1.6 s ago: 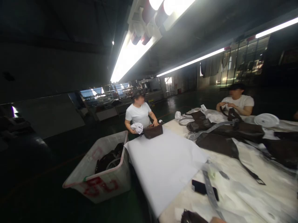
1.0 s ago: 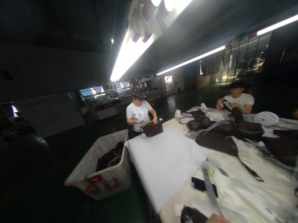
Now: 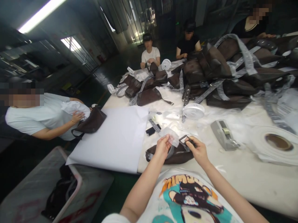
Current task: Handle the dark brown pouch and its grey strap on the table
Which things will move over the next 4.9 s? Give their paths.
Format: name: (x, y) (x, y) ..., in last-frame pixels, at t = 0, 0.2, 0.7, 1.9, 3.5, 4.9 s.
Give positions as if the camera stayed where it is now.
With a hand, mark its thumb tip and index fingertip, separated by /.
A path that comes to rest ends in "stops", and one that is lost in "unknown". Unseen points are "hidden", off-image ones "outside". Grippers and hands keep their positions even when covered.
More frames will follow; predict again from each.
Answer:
small translucent plastic sleeve: (170, 136) (170, 136) (174, 138) (175, 136) (179, 140) (188, 142)
left hand: (169, 134)/(169, 135) (169, 135)/(169, 135) (174, 135)/(174, 135) (176, 137)/(176, 134) (184, 144)/(183, 137) (190, 144)/(189, 142)
right hand: (186, 142)/(185, 142) (185, 142)/(185, 142) (184, 142)/(184, 141) (182, 139)/(184, 134) (190, 138)/(187, 132) (190, 139)/(190, 139)

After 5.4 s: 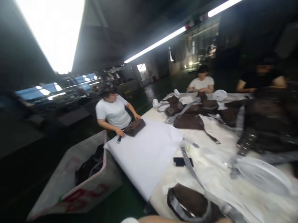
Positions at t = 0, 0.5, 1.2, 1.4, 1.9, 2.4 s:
dark brown pouch with grey wrapped strap: (192, 203) (188, 194) (198, 196) (191, 195) (191, 192) (199, 209)
right hand: outside/(265, 214) outside (257, 222)/(256, 220) outside/(254, 212) outside/(244, 214) outside/(223, 198)

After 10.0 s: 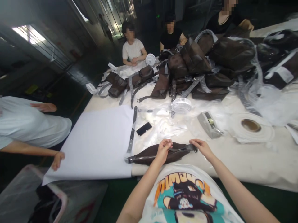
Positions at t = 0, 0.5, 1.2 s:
left hand: (171, 144)/(168, 143) (163, 146)/(162, 143) (163, 144)/(163, 143)
right hand: (192, 141)/(190, 142) (194, 130)/(194, 129) (192, 126)/(192, 129)

